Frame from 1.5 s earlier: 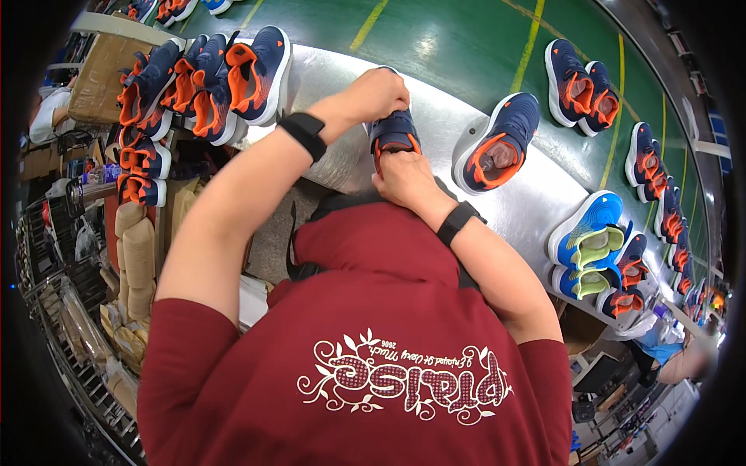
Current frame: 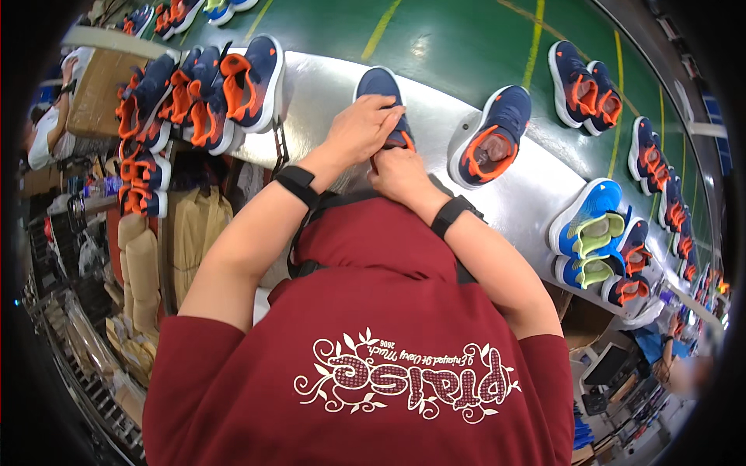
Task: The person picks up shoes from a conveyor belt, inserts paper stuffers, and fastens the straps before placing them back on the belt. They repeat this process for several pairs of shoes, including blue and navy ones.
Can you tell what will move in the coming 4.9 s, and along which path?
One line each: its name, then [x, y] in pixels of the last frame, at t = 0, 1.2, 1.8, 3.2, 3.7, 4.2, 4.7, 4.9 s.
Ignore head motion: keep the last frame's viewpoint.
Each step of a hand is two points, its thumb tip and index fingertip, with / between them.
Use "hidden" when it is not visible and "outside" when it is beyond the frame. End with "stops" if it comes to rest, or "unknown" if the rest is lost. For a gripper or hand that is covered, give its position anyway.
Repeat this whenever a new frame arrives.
navy and orange sneaker: [384, 116] [459, 25] [504, 48] stops
navy and orange sneaker: [492, 136] [505, 45] [542, 59] stops
blue and lime sneaker: [219, 10] [219, 10] [219, 10] [328, 38] [388, 127] stops
blue and lime sneaker: [241, 3] [241, 3] [241, 3] [371, 18] [445, 118] [448, 149] stops
left hand: [395, 115]/[400, 109] [476, 77]/[473, 43] [418, 87]/[425, 67] [376, 39]/[362, 34] [429, 200]/[429, 179] [456, 160]/[465, 148] [447, 177]/[453, 173] [438, 177]/[454, 169]
right hand: [373, 174]/[382, 171] [505, 158]/[521, 144] [527, 166]/[539, 159] [486, 161]/[505, 149] [453, 152]/[468, 122] [455, 177]/[470, 146] [455, 184]/[466, 156] [452, 186]/[470, 156]

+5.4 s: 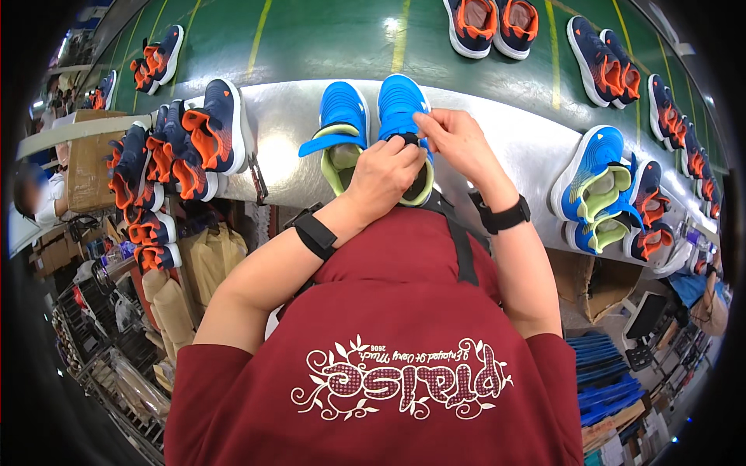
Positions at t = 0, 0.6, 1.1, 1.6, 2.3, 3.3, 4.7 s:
blue and lime sneaker: [342, 135] [342, 135] [342, 135] [346, 147] [353, 140] [343, 140] [363, 132]
blue and lime sneaker: [404, 137] [407, 137] [409, 140] [418, 135] [441, 117] stops
left hand: [410, 166]/[424, 151] [402, 165]/[416, 152] [405, 163]/[415, 150] [354, 189]/[351, 185] [329, 159]/[334, 143] [314, 161]/[307, 157] [349, 134]/[353, 160]
right hand: [418, 118]/[425, 139] [439, 149]/[442, 166] [442, 148]/[440, 147] [443, 157]/[450, 137] [381, 126]/[380, 134] [361, 169]/[363, 164] [351, 178]/[370, 179]

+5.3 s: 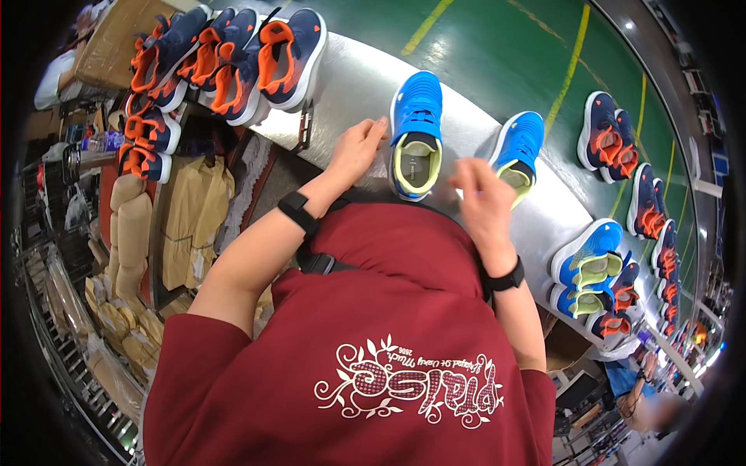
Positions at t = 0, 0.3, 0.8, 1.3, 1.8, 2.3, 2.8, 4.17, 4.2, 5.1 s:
navy and orange sneaker: [599, 130] [599, 130] [599, 130] [599, 130] [599, 130] [640, 148] [583, 176] [641, 160] [641, 159] [639, 175]
blue and lime sneaker: [416, 135] [408, 127] [458, 127] [506, 59] [569, 114] stops
blue and lime sneaker: [515, 157] [515, 157] [521, 155] [540, 77] [596, 130] stops
left hand: [384, 121]/[383, 140] [437, 201]/[445, 178] [485, 202]/[490, 179] [518, 98]/[518, 80] outside [534, 143]/[538, 139] [555, 169]/[556, 164] [538, 150]/[547, 139] [532, 148]/[540, 136] outside
right hand: [463, 166]/[461, 166] [560, 184]/[562, 181] [530, 183]/[548, 174] [530, 189]/[545, 178] [531, 194]/[549, 184] [597, 181]/[605, 174] [517, 208]/[528, 212] [625, 171]/[630, 174] [636, 170]/[641, 171] [509, 199]/[541, 181]

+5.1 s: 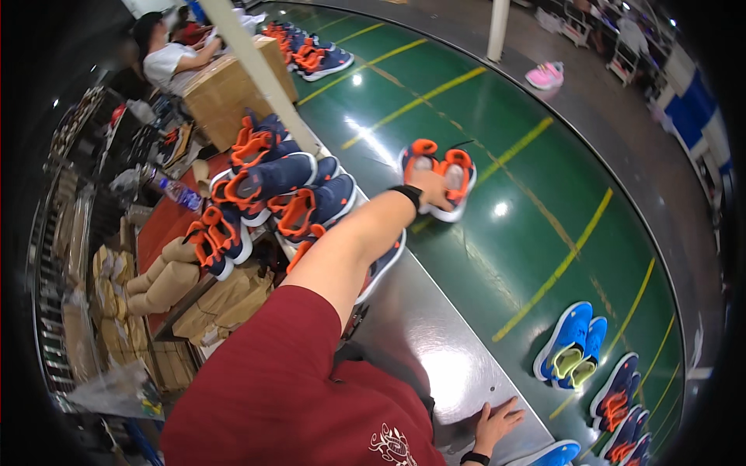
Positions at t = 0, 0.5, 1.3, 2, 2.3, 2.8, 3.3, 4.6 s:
navy and orange sneaker: [420, 171] [437, 341] [426, 356] [426, 356] [426, 356] [426, 356] [426, 356] [420, 348]
navy and orange sneaker: [453, 184] [475, 363] [466, 386] [461, 383] [464, 391] [464, 390] [463, 388] [490, 390]
left hand: [450, 211]/[437, 196] [439, 401]/[440, 380] [469, 397]/[480, 389] [441, 405]/[457, 399] [450, 407]/[467, 405] [447, 406]/[457, 403] [446, 402]/[457, 402] [405, 340]/[393, 351]
right hand: [486, 409]/[519, 400] [473, 389]/[497, 374] [457, 401]/[484, 389] [448, 407]/[471, 391] [494, 397]/[478, 404] [478, 387]/[471, 396] [470, 397]/[461, 406] [480, 397]/[503, 383]

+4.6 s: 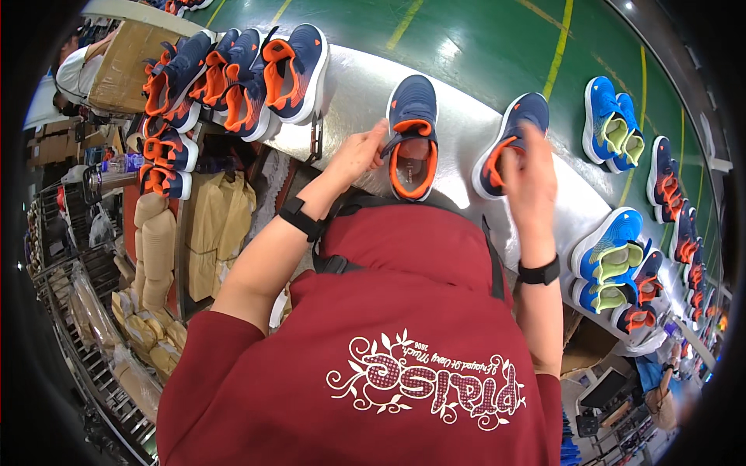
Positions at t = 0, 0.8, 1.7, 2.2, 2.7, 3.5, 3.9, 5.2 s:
navy and orange sneaker: [411, 137] [398, 132] [404, 134] [401, 129] [403, 121] [424, 126] [430, 129] [419, 132]
left hand: [383, 124]/[382, 152] [405, 142]/[385, 94] [427, 135]/[424, 128] [402, 166]/[415, 151] [403, 101]/[399, 124] [426, 131]/[414, 161] [434, 138]/[407, 164] [403, 159]/[399, 124]
right hand: [506, 153]/[523, 126] [420, 131]/[426, 123] [444, 127]/[443, 138] [438, 137]/[437, 125] [388, 171]/[410, 168] [417, 168]/[430, 180] [421, 164]/[438, 181] [433, 158]/[444, 125]

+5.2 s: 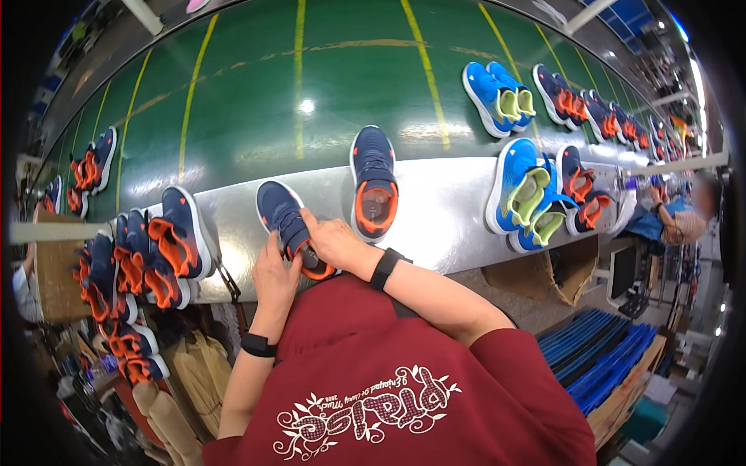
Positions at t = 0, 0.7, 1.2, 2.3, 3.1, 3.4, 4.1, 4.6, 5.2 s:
navy and orange sneaker: [291, 227] [336, 199] [341, 188] [395, 92] stops
navy and orange sneaker: [373, 184] [389, 178] [369, 182] [440, 78] stops
blue and lime sneaker: [516, 186] [516, 186] [516, 186] [516, 186] [355, 190] [342, 207] [338, 206] stops
left hand: [295, 256]/[275, 231] [317, 220]/[301, 193] [383, 233]/[364, 215] [362, 246]/[359, 235] [354, 211]/[341, 190] [331, 219]/[322, 199] [335, 221]/[346, 213] [350, 227]/[350, 220] [307, 194]/[303, 200]
right hand: [316, 238]/[308, 206] [413, 172]/[417, 157] [420, 182]/[434, 162] [486, 202]/[491, 186] [355, 254]/[355, 245] [366, 213]/[370, 195] [374, 212]/[371, 193] [369, 222]/[358, 194] [327, 245]/[339, 242]

